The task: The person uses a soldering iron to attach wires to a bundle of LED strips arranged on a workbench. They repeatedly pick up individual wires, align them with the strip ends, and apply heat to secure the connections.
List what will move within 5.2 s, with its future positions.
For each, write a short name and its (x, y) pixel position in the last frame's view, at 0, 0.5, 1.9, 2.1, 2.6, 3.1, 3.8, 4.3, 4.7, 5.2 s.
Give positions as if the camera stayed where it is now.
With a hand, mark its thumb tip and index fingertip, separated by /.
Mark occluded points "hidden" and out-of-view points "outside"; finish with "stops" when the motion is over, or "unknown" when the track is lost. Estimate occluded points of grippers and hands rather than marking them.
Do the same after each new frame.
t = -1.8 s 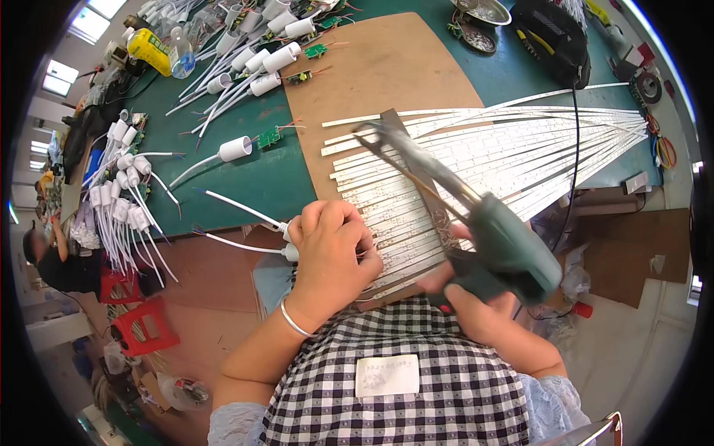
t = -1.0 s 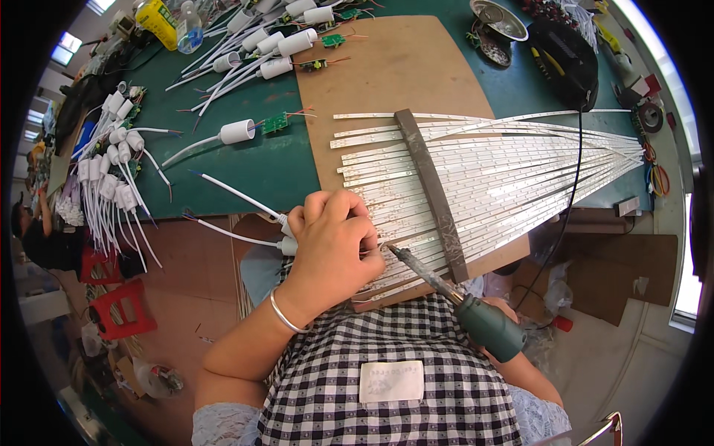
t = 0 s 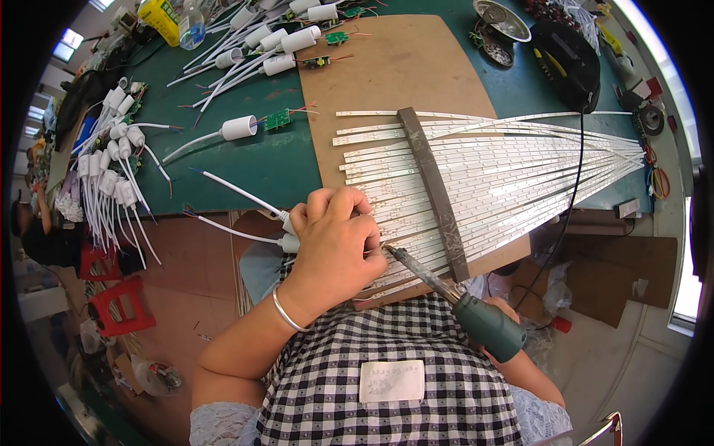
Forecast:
green soldering gun: (472, 312) (476, 314) (474, 312) (475, 313) (476, 311) (476, 312) (483, 313) (488, 310) stops
right hand: (467, 335)/(468, 305) (478, 344)/(471, 308) (498, 321)/(468, 307) (465, 338)/(468, 304) (484, 339)/(470, 304) (488, 316)/(471, 304) (483, 322)/(471, 300) (474, 325)/(471, 300) stops

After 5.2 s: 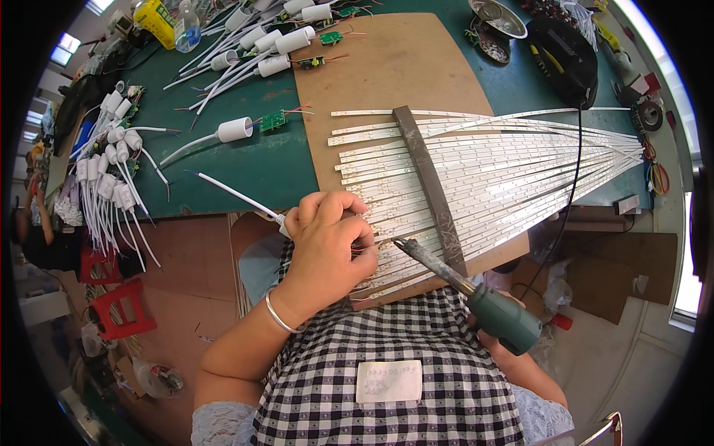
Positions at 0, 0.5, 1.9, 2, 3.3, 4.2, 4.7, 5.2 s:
green soldering gun: (489, 307) (485, 309) (497, 301) (498, 300) (483, 305) (537, 269) (558, 210) (549, 195)
right hand: (474, 326)/(471, 303) (469, 334)/(473, 298) (481, 321)/(475, 307) (483, 320)/(477, 304) (471, 328)/(466, 310) (521, 305)/(511, 262) (556, 249)/(539, 199) (549, 236)/(525, 184)

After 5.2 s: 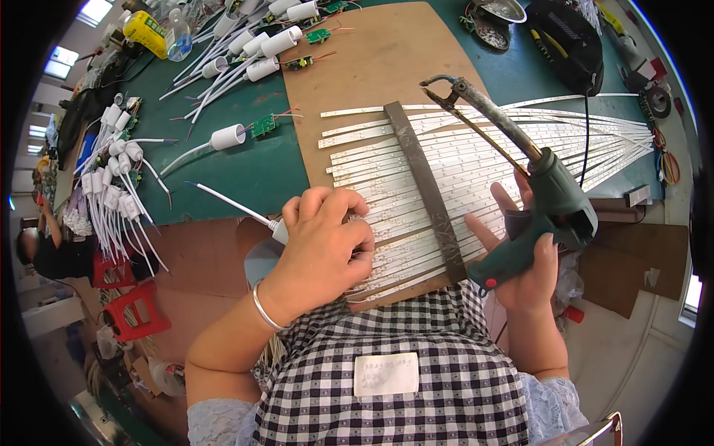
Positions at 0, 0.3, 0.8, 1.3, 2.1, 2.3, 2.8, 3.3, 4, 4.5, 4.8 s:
green soldering gun: (553, 192) (555, 191) (555, 188) (561, 200) (569, 215) (568, 216) (556, 220) (535, 252) (496, 309) (485, 315) (479, 313)
white socket with cable and driver board: (228, 137) (228, 137) (228, 137) (228, 137) (220, 137) (220, 138) (218, 157) (265, 210) (285, 223) stops
left hand: (358, 257)/(360, 253) (359, 252)/(359, 249) (357, 250)/(355, 243) (348, 250)/(343, 241) (289, 113)/(287, 106) (293, 116)/(291, 112) (287, 143)/(283, 146) (338, 239)/(335, 234) (355, 264)/(356, 262) stops
right hand: (552, 237)/(529, 179) (550, 235)/(531, 178) (552, 234)/(532, 173) (557, 246)/(534, 187) (564, 251)/(541, 204) (563, 253)/(533, 202) (550, 261)/(526, 209) (526, 290)/(508, 241) (483, 337)/(479, 299) (473, 332)/(472, 314) (467, 334)/(475, 303)

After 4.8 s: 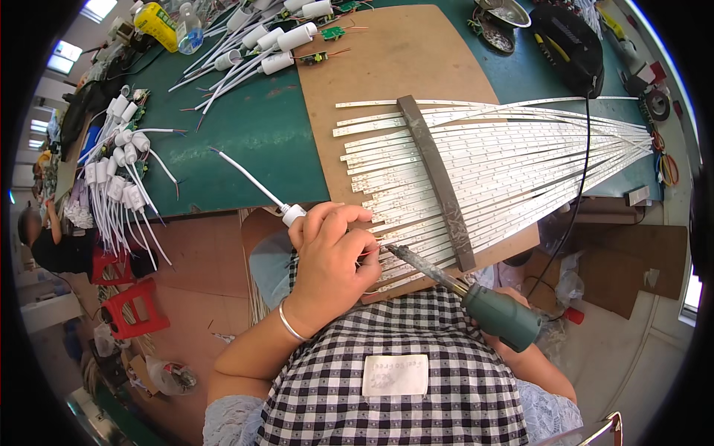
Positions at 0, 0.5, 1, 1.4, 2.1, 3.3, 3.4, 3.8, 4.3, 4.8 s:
green soldering gun: (486, 307) (484, 307) (503, 301) (500, 298) (501, 300) (489, 302) (487, 302) (503, 299) (493, 302) (504, 298)
right hand: (474, 329)/(482, 297) (479, 327)/(480, 299) (489, 319)/(483, 314) (488, 317)/(482, 312) (486, 319)/(481, 308) (482, 321)/(479, 302) (485, 321)/(480, 302) (489, 321)/(485, 307) (482, 323)/(476, 303) (490, 320)/(483, 296)

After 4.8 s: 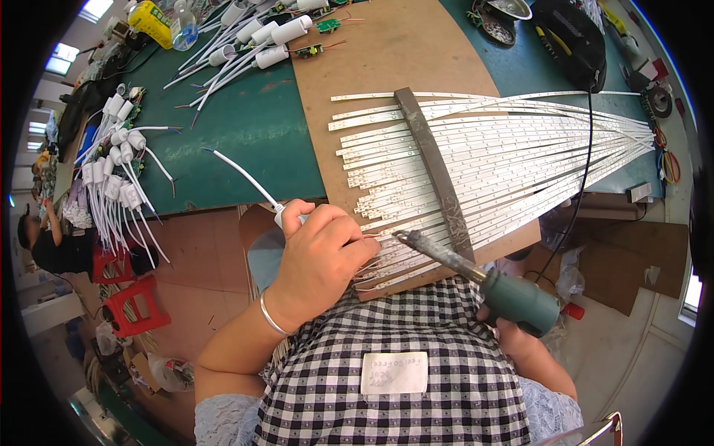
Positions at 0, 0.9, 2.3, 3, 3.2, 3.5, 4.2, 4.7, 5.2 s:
green soldering gun: (504, 294) (507, 289) (511, 284) (496, 302) (491, 303) (489, 303) (508, 300) (553, 259) (590, 248)
left hand: (362, 250)/(369, 251) (364, 249)/(370, 250) (353, 257)/(355, 256) (364, 247)/(364, 250) (363, 248)/(365, 249) (363, 247)/(365, 248) (364, 246)/(366, 246) (363, 249)/(365, 249) (308, 229)/(299, 218)
right hand: (490, 317)/(483, 293) (496, 316)/(491, 280) (502, 316)/(495, 273) (482, 328)/(481, 296) (479, 329)/(482, 296) (483, 323)/(482, 294) (491, 321)/(488, 292) (543, 289)/(530, 251) (579, 274)/(569, 237)

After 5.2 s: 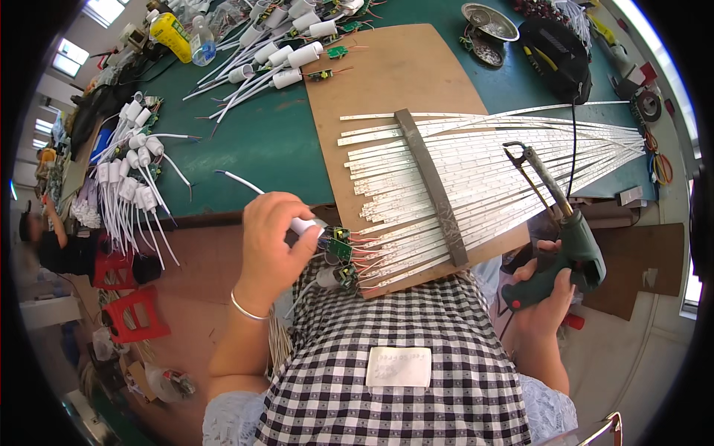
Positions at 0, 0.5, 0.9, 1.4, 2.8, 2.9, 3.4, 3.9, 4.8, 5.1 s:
green soldering gun: (576, 245) (511, 283) (490, 296) (525, 280) (548, 240) (547, 236) (549, 239) (549, 241) (505, 287) (503, 287)
white socket with cable and driver board: (303, 226) (299, 224) (298, 228) (298, 227) (306, 237) (307, 258) (311, 261) (311, 261) hidden hidden
white socket with cable and driver board: (287, 78) (287, 78) (287, 78) (287, 78) (287, 78) (287, 78) (279, 82) (281, 118) (292, 207) (296, 208)
left hand: (317, 233)/(310, 222) (368, 252)/(369, 248) (370, 253)/(372, 251) (368, 252)/(372, 250) (322, 239)/(309, 230) (316, 243)/(302, 241) (339, 78)/(337, 69) (325, 104)/(321, 101) (350, 254)/(358, 248) (365, 246)/(371, 239)
right hand: (566, 269)/(556, 238) (499, 312)/(495, 275) (482, 322)/(484, 290) (510, 308)/(502, 277) (539, 262)/(528, 231) (538, 261)/(526, 231) (541, 265)/(531, 235) (540, 264)/(530, 235) (492, 311)/(484, 283) (491, 309)/(482, 284)

